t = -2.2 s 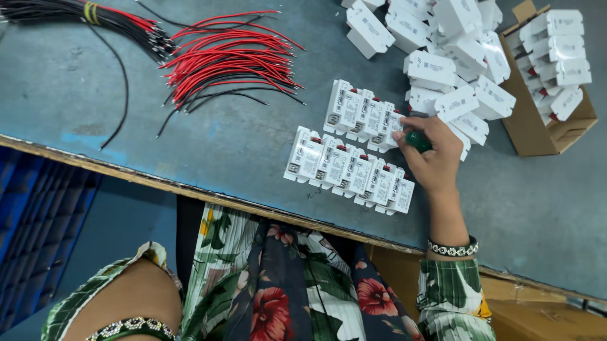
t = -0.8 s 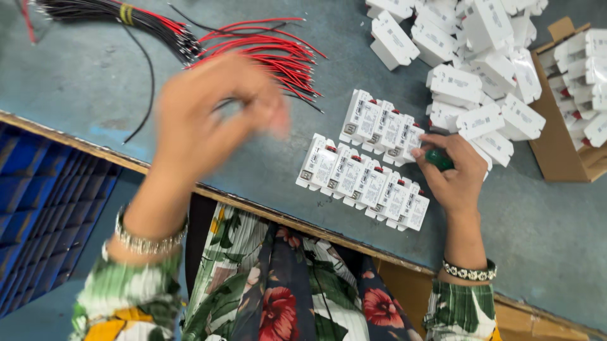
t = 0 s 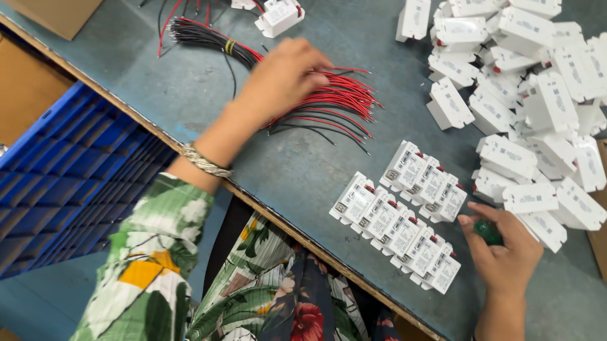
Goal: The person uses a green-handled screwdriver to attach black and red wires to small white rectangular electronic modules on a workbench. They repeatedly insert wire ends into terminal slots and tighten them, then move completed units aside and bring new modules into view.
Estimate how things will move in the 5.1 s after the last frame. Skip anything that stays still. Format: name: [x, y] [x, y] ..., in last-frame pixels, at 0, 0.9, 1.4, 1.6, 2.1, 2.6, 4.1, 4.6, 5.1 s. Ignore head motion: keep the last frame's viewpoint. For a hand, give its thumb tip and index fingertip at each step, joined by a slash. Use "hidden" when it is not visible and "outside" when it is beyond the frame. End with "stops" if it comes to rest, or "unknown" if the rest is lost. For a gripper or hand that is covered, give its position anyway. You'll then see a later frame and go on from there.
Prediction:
green-handled screwdriver: [487, 230] [477, 224] [477, 224] [480, 227] [393, 140] [424, 80] [403, 91] [552, 195] [562, 231]
yellow-banded bundle of black and red wires: [226, 45] [246, 41] [246, 57] [255, 73] [351, 141] [335, 135] [196, 61] stops
large bunch of loose black wires: hidden hidden hidden hidden hidden [407, 68] [383, 95] [318, 126] [318, 131]
left hand: [319, 82]/[320, 68] [254, 59]/[254, 46] [257, 60]/[249, 43] [266, 70]/[260, 55] [358, 134]/[347, 114] [352, 116]/[342, 105] [367, 113]/[378, 113] [313, 138]/[302, 122] [318, 136]/[322, 122]
right hand: [463, 217]/[475, 209] [456, 212]/[469, 204] [455, 215]/[469, 206] [460, 212]/[473, 205] [362, 136]/[372, 137] [399, 60]/[388, 83] [373, 81]/[373, 101] [551, 159]/[524, 150] outside/[576, 217]

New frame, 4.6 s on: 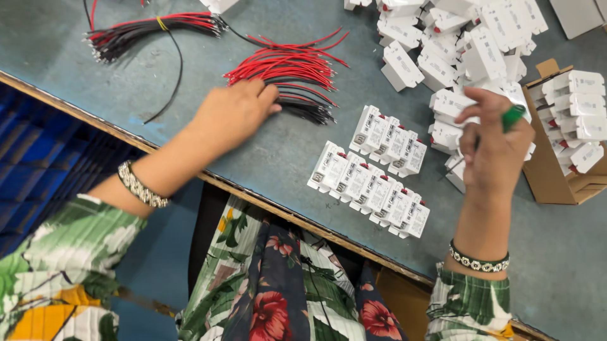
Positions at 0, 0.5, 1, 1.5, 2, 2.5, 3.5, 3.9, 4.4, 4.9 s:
green-handled screwdriver: [495, 131] [505, 161] [499, 163] [512, 170] [446, 163] [414, 168] [407, 164] [409, 169] [401, 181] [394, 180]
small bunch of black wires: hidden hidden [274, 122] [277, 144] [138, 79] [266, 161] [270, 160] stops
left hand: [281, 113]/[268, 98] [286, 110]/[288, 95] [284, 130]/[282, 120] [285, 152]/[287, 141] [136, 55]/[145, 71] [294, 168]/[294, 158] [298, 164]/[296, 154] [300, 164]/[297, 155] [300, 166]/[296, 156] [300, 170]/[293, 159]
right hand: [492, 99]/[469, 97] [567, 154]/[514, 148] [562, 160]/[506, 151] [598, 169]/[528, 164] [535, 163]/[452, 155] [507, 162]/[416, 179] [488, 169]/[417, 162] [495, 181]/[419, 165] [447, 199]/[408, 174] [431, 196]/[397, 175]

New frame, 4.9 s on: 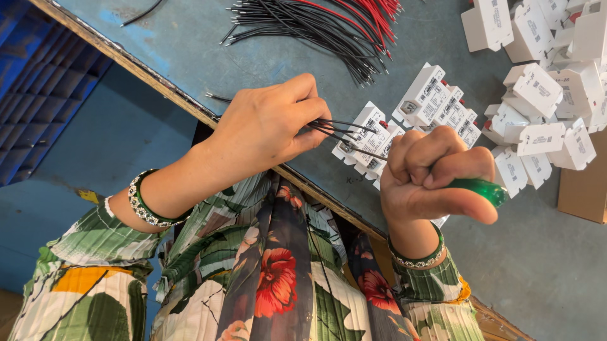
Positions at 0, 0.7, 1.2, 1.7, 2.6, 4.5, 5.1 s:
green-handled screwdriver: [441, 179] [444, 182] [447, 194] [485, 199] [472, 199] [344, 183] [514, 192]
small bunch of black wires: [292, 119] [297, 112] [295, 74] [321, 144] [318, 144] [265, 120] [305, 153]
white electronic module: [360, 133] [360, 133] [364, 126] [370, 116] stops
left hand: [324, 135]/[318, 121] [333, 126]/[321, 114] [319, 56]/[316, 66] [349, 158]/[356, 138] [340, 157]/[341, 141] [309, 185]/[312, 136] [341, 166]/[342, 156]
right hand: [488, 216]/[442, 170] [497, 221]/[444, 175] [485, 235]/[434, 180] [573, 252]/[494, 194] [558, 251]/[481, 195] [331, 189]/[323, 171] outside/[529, 198]

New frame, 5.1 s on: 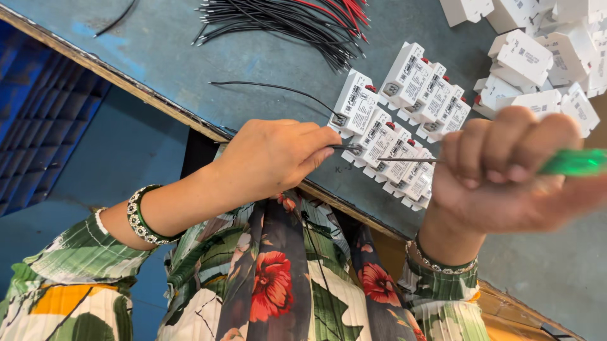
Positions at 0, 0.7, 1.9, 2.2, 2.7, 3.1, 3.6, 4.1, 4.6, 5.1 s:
green-handled screwdriver: [507, 162] [473, 166] [460, 189] [460, 187] [459, 189] [456, 185] [490, 172] [476, 172] [496, 174] [492, 177]
small bunch of black wires: [289, 144] [297, 132] [300, 135] [303, 133] [303, 134] [304, 135] [301, 124] [334, 168] [321, 159] [320, 158]
left hand: [327, 154]/[328, 143] [334, 143]/[325, 129] [347, 147]/[337, 134] [347, 146]/[338, 133] [345, 148]/[338, 136] [349, 148]/[340, 137] [350, 133]/[339, 124] [352, 184]/[365, 170] [356, 174]/[356, 161] [362, 173]/[361, 160]
right hand: outside/[524, 167] [600, 183]/[479, 182] [548, 242]/[449, 187] [549, 240]/[452, 184] [540, 241]/[446, 184] [536, 236]/[446, 181] [595, 212]/[477, 179] [576, 213]/[476, 170] outside/[495, 182] [606, 214]/[492, 181]

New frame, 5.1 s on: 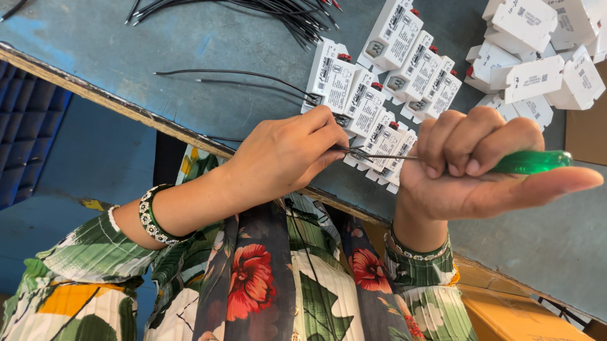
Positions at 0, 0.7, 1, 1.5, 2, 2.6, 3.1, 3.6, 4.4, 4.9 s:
green-handled screwdriver: [479, 161] [471, 196] [471, 197] [468, 189] [480, 190] [513, 201] [501, 209] [498, 218] [480, 235] [485, 228]
small bunch of black wires: [294, 147] [302, 146] [305, 142] [305, 142] [309, 144] [321, 184] [325, 161] [325, 160] [328, 161] [334, 156]
left hand: [340, 161]/[338, 146] [343, 159]/[338, 147] [348, 157]/[343, 143] [351, 159]/[343, 144] [354, 160]/[345, 148] [364, 193]/[363, 179] [368, 175]/[367, 165] [367, 173]/[365, 164] [373, 174]/[369, 163] [368, 172]/[360, 162]
right hand: [602, 202]/[479, 165] [557, 255]/[464, 190] [557, 260]/[463, 195] [448, 194]/[456, 186] [571, 239]/[473, 190] outside/[516, 199] [606, 265]/[513, 210] [597, 283]/[501, 222] [555, 298]/[470, 230] [567, 289]/[488, 230]

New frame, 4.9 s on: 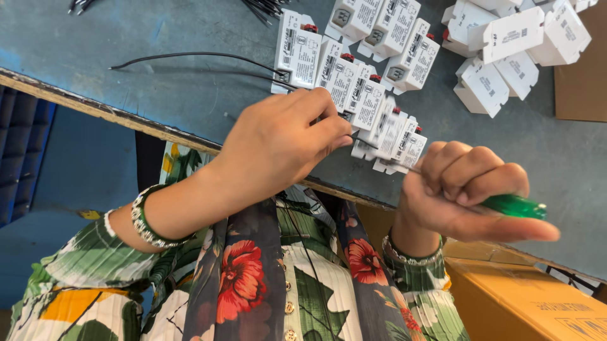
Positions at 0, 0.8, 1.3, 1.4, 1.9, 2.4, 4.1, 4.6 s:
green-handled screwdriver: [474, 194] [502, 205] [484, 216] [484, 214] [551, 218] [417, 128] [509, 94] [506, 95]
small bunch of black wires: [308, 133] [326, 159] [330, 156] [330, 154] [338, 157] stops
white electronic module: [297, 53] [297, 53] [297, 53] [297, 53] [297, 53] [306, 35] [293, 40] [293, 40]
white electronic module: [334, 76] [334, 76] [334, 76] [334, 76] [334, 76] [335, 52] [323, 68] [323, 68]
white electronic module: [364, 99] [364, 99] [364, 99] [364, 99] [364, 99] [357, 77] [351, 87] [351, 87]
white electronic module: [384, 131] [384, 131] [384, 131] [384, 131] [384, 131] [375, 103] [378, 108] [378, 108]
white electronic module: [406, 150] [406, 150] [406, 150] [406, 150] [406, 150] [395, 123] [399, 128] [399, 128]
left hand: [345, 146]/[336, 137] [364, 161]/[359, 155] [369, 168]/[368, 157] [370, 168]/[370, 157] [363, 172]/[363, 141] [361, 130]/[395, 85] unknown
right hand: [562, 248]/[477, 196] outside/[513, 211] [573, 283]/[479, 218] [573, 282]/[478, 217] [576, 237]/[531, 204] [371, 143]/[408, 90] [588, 82]/[522, 86] [593, 82]/[525, 83]

